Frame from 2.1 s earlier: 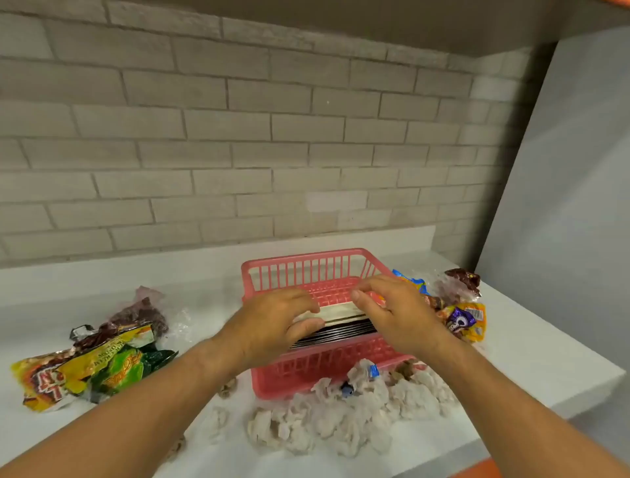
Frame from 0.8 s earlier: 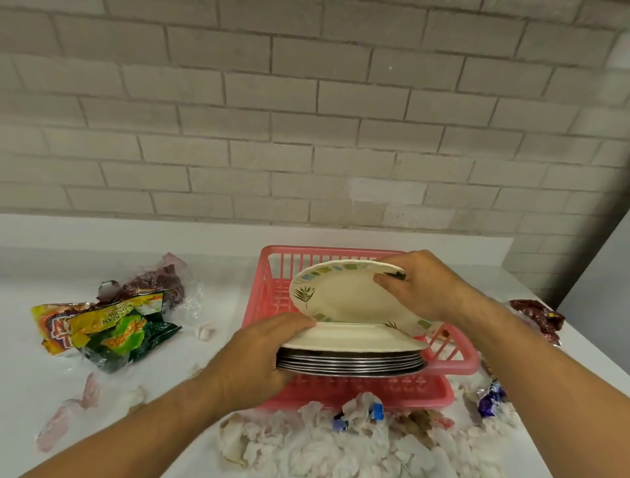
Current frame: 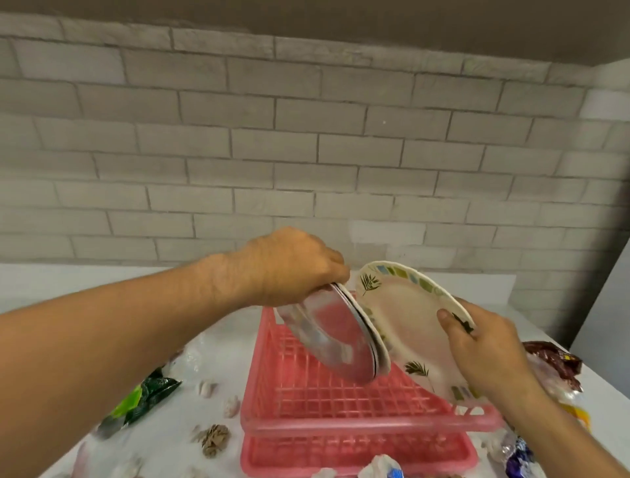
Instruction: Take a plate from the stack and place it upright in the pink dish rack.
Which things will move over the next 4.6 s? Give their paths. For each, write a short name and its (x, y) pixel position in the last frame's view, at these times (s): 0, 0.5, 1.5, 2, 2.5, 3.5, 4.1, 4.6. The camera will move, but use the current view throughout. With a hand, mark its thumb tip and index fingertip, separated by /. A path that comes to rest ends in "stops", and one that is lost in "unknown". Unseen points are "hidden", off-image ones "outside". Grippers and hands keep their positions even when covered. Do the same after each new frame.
cream plate with leaf pattern: (418, 330) (419, 340) (435, 343) (433, 344) (380, 329) stops
cream plate with leaf pattern: (368, 327) (305, 365) (308, 352) (308, 348) (311, 336) (390, 310) (393, 331) (402, 340)
steel plate: (330, 333) (284, 369) (285, 369) (286, 362) (284, 360) stops
left hand: (328, 283)/(337, 281) (282, 312)/(301, 316) (303, 282)/(299, 256) (295, 275)/(302, 255) (305, 280)/(314, 270) (293, 282)/(302, 268) (294, 282)/(302, 268) (298, 284)/(299, 269)
right hand: (445, 310)/(429, 297) (443, 320)/(429, 309) (458, 323)/(450, 308) (465, 323)/(476, 309) (306, 333)/(319, 296) (419, 292)/(409, 270) (416, 315)/(412, 285) (421, 338)/(426, 305)

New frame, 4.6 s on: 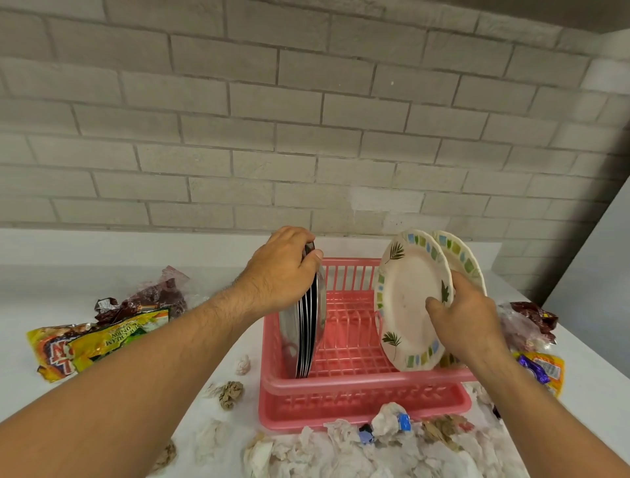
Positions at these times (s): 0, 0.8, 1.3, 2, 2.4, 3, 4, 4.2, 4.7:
cream plate with leaf pattern: (412, 301) (396, 280) stops
steel plate: hidden (311, 308) (320, 297) (382, 252) (378, 297) (383, 304) (392, 268) stops
steel plate: hidden hidden hidden hidden hidden hidden (302, 300) (308, 294) (349, 233)
steel plate: (299, 320) (294, 318) (291, 322) (292, 316) (293, 316) (292, 319) (287, 319) stops
left hand: (316, 248)/(314, 233) (302, 247)/(315, 233) (305, 248)/(315, 235) (299, 251)/(305, 233) (298, 249)/(305, 232) (297, 250)/(304, 234) (300, 247)/(303, 231) (295, 244)/(297, 230) (296, 246)/(296, 233)
right hand: (431, 298)/(436, 268) (312, 296)/(312, 271) (330, 268)/(324, 261) (417, 226)/(406, 221) (407, 277)/(399, 261) (414, 306)/(414, 282) (308, 286)/(301, 277) (322, 269)/(319, 261) (385, 202)/(383, 207)

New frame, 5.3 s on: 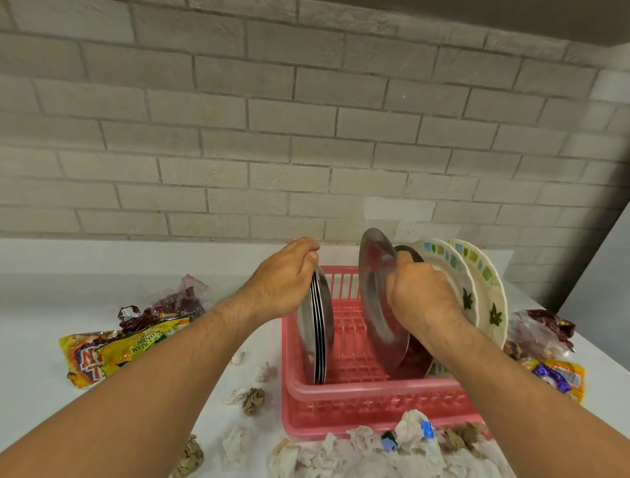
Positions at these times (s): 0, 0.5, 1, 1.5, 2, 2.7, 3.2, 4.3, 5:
steel plate: (382, 301) (384, 312) (388, 312) (383, 324) stops
steel plate: hidden hidden hidden hidden (322, 317) (334, 302) (338, 285) (359, 301) (359, 308)
right hand: (406, 277)/(403, 264) (404, 292)/(400, 250) (408, 278)/(408, 259) (331, 271)/(335, 265) (323, 287)/(320, 305) (348, 270)/(347, 274) (358, 247)/(359, 255) (388, 280)/(387, 274) (372, 276)/(394, 249)

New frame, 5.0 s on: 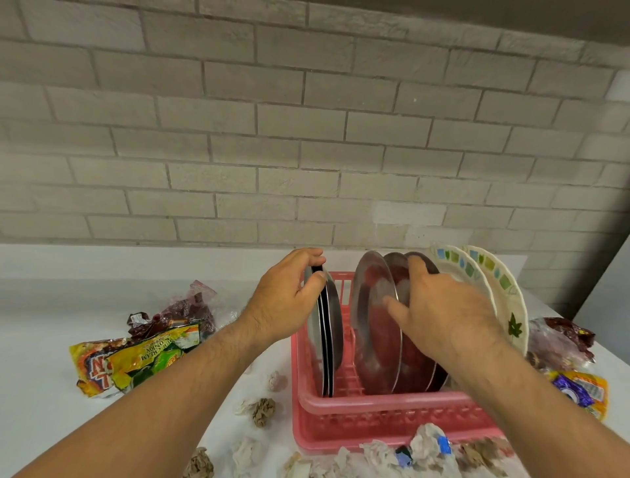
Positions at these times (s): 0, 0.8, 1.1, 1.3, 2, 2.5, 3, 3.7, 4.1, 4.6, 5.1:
steel plate: (377, 322) (377, 355) stops
steel plate: hidden (332, 328) (334, 313) (342, 299) (347, 298) (355, 324) (363, 325) (358, 325) (368, 350) stops
left hand: (320, 270)/(328, 259) (320, 273)/(328, 254) (318, 274)/(325, 255) (313, 270)/(320, 256) (313, 271)/(320, 258) (312, 271)/(320, 258) (307, 270)/(318, 260) (310, 272)/(319, 248) (312, 272)/(319, 248) (309, 276)/(313, 244) (311, 273)/(310, 241)
right hand: (387, 286)/(409, 258) (331, 292)/(331, 285) (336, 277)/(335, 265) (352, 263)/(349, 246) (358, 281)/(357, 256) (367, 304)/(356, 246) (382, 281)/(375, 264) (354, 274)/(355, 255) (331, 253)/(337, 246) (307, 293)/(308, 298) (322, 295)/(322, 296)

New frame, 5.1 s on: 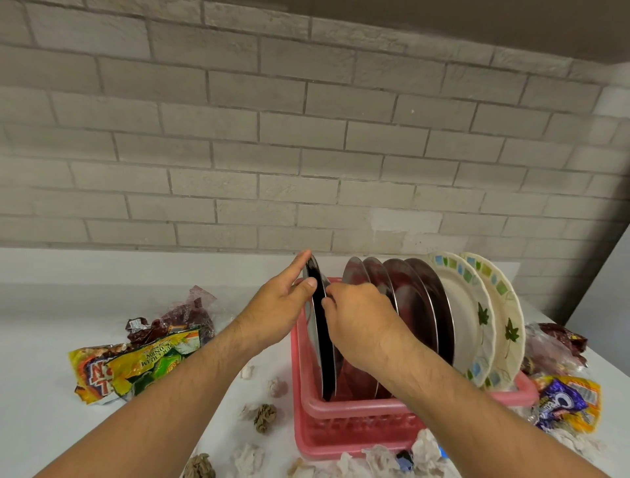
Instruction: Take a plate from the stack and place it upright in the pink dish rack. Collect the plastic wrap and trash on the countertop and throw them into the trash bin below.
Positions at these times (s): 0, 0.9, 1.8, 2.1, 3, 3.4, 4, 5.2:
steel plate: (327, 335) (345, 301) (343, 310) (348, 327) (355, 334) (357, 336) (356, 331) (356, 331)
steel plate: (315, 333) (315, 310) (310, 313) (313, 312) (335, 332) (338, 333) (339, 331) (382, 345)
left hand: (315, 278)/(314, 247) (303, 251)/(306, 276) (293, 253)/(296, 278) (295, 253)/(298, 280) (329, 269)/(329, 295) (341, 280)/(343, 314) (336, 280)/(342, 288) outside/(602, 405)
right hand: (327, 300)/(326, 301) (356, 265)/(352, 256) (345, 279)/(344, 267) (355, 287)/(351, 278) (347, 277)/(351, 272) (355, 280)/(354, 278) (352, 284)/(357, 283) (626, 425)/(593, 402)

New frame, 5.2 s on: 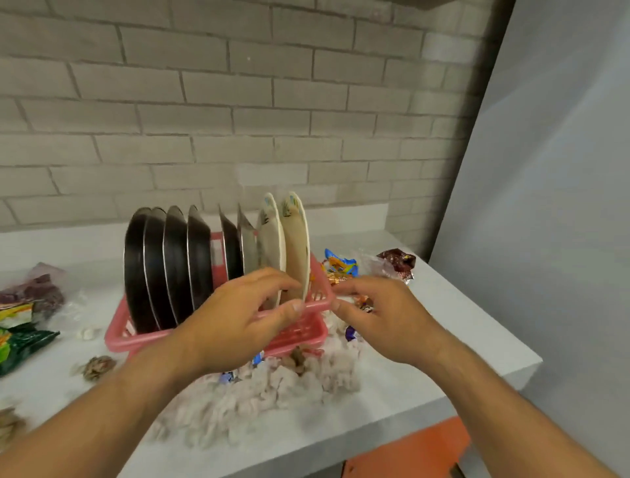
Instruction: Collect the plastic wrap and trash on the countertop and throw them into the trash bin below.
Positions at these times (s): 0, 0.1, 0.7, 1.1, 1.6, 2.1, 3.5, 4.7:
clear crumpled plastic wrap: (374, 266) (374, 266) (374, 266) (374, 266) (374, 266) (374, 278) (394, 194) (390, 205)
blue snack wrapper: (341, 264) (341, 264) (341, 264) (341, 264) (341, 264) (341, 264) (341, 264) (362, 259)
left hand: (305, 300)/(310, 286) (337, 302)/(335, 290) (374, 281)/(370, 266) (379, 221)/(372, 211) (347, 221)/(341, 215) (337, 219)/(333, 215) (354, 194)/(352, 210) (374, 262)/(350, 260)
right hand: (331, 299)/(322, 288) (359, 301)/(345, 290) (395, 276)/(387, 271) (397, 231)/(388, 222) (353, 243)/(349, 229) (356, 262)/(347, 258) (388, 210)/(394, 208) (381, 216)/(376, 198)

